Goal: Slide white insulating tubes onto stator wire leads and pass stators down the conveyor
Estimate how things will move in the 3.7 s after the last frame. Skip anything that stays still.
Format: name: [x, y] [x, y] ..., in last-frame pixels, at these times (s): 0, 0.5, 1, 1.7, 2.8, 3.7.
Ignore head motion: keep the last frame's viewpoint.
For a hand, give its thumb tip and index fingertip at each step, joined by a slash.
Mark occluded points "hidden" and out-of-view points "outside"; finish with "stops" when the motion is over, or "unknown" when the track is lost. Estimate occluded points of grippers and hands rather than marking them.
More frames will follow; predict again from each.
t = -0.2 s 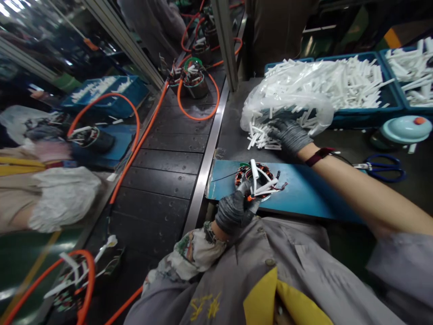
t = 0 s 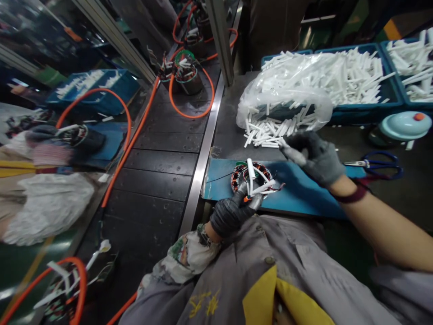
copper-wound stator with orange cable: [252, 181] [251, 181] [252, 180] [251, 180] [253, 178] [173, 174]
white insulating tube: [264, 187] [263, 186] [263, 185] [261, 177] [263, 176] hidden
white insulating tube: [284, 144] [287, 179] [287, 181] [273, 189] [277, 187] [188, 167]
left hand: [246, 203]/[260, 197] [242, 205]/[260, 195] [243, 202]/[263, 194] [247, 200]/[257, 191] [254, 197]/[262, 184] [178, 185]/[174, 166]
right hand: [285, 149]/[283, 139] [292, 178]/[285, 175] [295, 178]/[285, 178] [280, 191]/[280, 190] [284, 175]/[279, 194] [296, 190]/[289, 186]

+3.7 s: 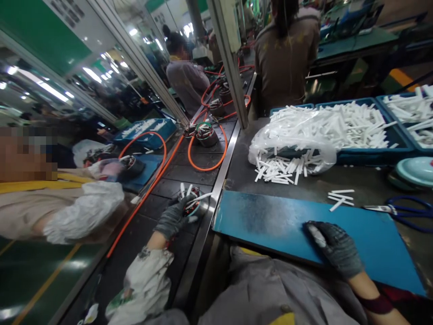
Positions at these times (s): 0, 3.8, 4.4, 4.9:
copper-wound stator with orange cable: [190, 202] [148, 249] stops
copper-wound stator with orange cable: [206, 135] hidden [270, 221] [271, 221]
right hand: [311, 232]/[304, 226] [308, 227]/[305, 224] [293, 218]/[288, 207] [296, 214]/[304, 236]

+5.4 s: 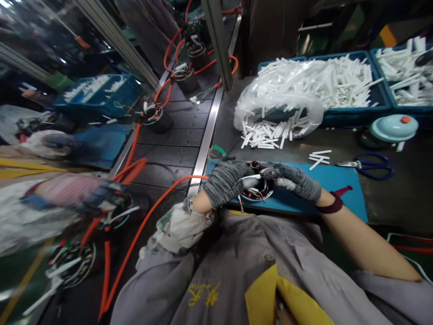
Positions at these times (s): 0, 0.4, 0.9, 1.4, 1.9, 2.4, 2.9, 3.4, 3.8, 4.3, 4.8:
copper-wound stator with orange cable: [256, 182] [255, 185] [256, 184] [258, 183] [250, 177] [248, 172] [248, 172] [246, 172] [246, 172] [246, 172] [244, 167]
white insulating tube: hidden hidden hidden hidden hidden hidden [278, 167] [265, 171] [262, 172] [263, 172] [266, 157]
left hand: [259, 180]/[256, 178] [248, 178]/[247, 183] [247, 183]/[248, 184] [271, 183]/[264, 179] [250, 194]/[249, 169] [250, 183]/[247, 169] [253, 178]/[255, 172] [258, 175]/[258, 171] [254, 175]/[257, 172] [257, 179]/[256, 170] [254, 184]/[254, 164]
right hand: [276, 183]/[263, 178] [258, 182]/[254, 181] [256, 184]/[253, 182] [274, 179]/[274, 172] [267, 170]/[267, 163] [271, 142]/[270, 142] [283, 168]/[280, 165] [270, 168]/[267, 174] [266, 163]/[275, 183] [268, 169]/[261, 168] [273, 149]/[274, 149]

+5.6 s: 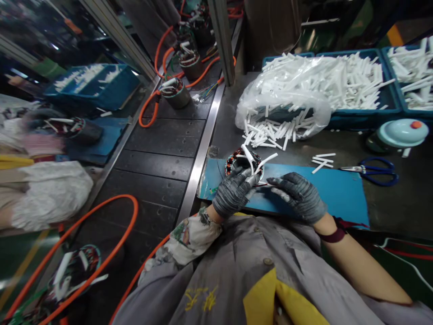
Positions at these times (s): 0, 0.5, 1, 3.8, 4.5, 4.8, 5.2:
copper-wound stator with orange cable: [244, 169] [245, 171] [252, 183] [96, 207] stops
copper-wound stator with orange cable: [176, 93] [176, 93] [176, 93] hidden hidden [236, 185] [245, 184]
white insulating tube: [269, 159] [269, 160] [288, 191] hidden hidden hidden hidden
white insulating tube: [265, 184] [270, 186] [276, 213] hidden hidden hidden hidden
left hand: [254, 187]/[258, 177] [254, 189]/[249, 170] [255, 205]/[263, 199] unknown
right hand: [274, 189]/[269, 183] [298, 173]/[278, 185] [305, 190]/[298, 184] [292, 196]/[290, 189] [291, 196]/[289, 190] [292, 194]/[290, 189] [277, 182]/[274, 172]

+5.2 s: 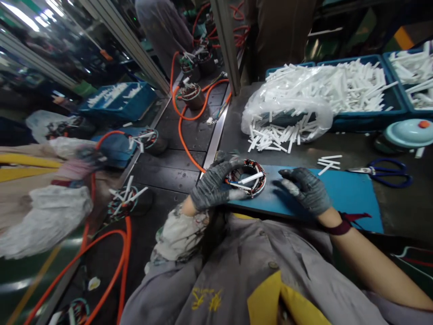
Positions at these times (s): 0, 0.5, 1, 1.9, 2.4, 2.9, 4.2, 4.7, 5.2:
left hand: [246, 192]/[247, 164] [242, 181]/[244, 175] [242, 178]/[243, 177] [251, 186]/[248, 179] [235, 201]/[241, 181] [259, 192]/[260, 183] [243, 196]/[247, 184] stops
right hand: [282, 182]/[279, 173] [264, 185]/[268, 182] [256, 181]/[251, 180] [258, 181]/[255, 174] [267, 197]/[268, 190] [273, 152]/[275, 150] [260, 193]/[256, 187] [260, 197]/[257, 192] [255, 193]/[250, 193]

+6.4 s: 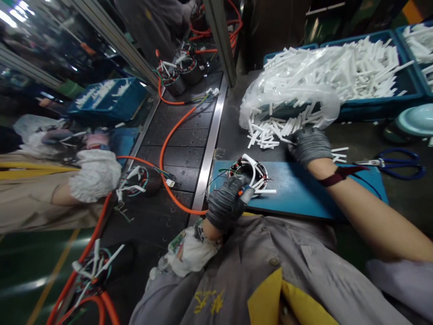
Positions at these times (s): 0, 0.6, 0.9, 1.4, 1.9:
white insulating tube: [287, 141] [271, 179] [265, 181] [266, 179] [259, 175]
left hand: [249, 188]/[247, 180] [249, 190]/[249, 180] [246, 197]/[256, 185] [249, 196]/[256, 185] [251, 193]/[257, 181]
right hand: [289, 144]/[293, 141] [280, 183]/[273, 178] [266, 180]/[269, 185] [270, 179]/[266, 175] [261, 180]/[255, 176]

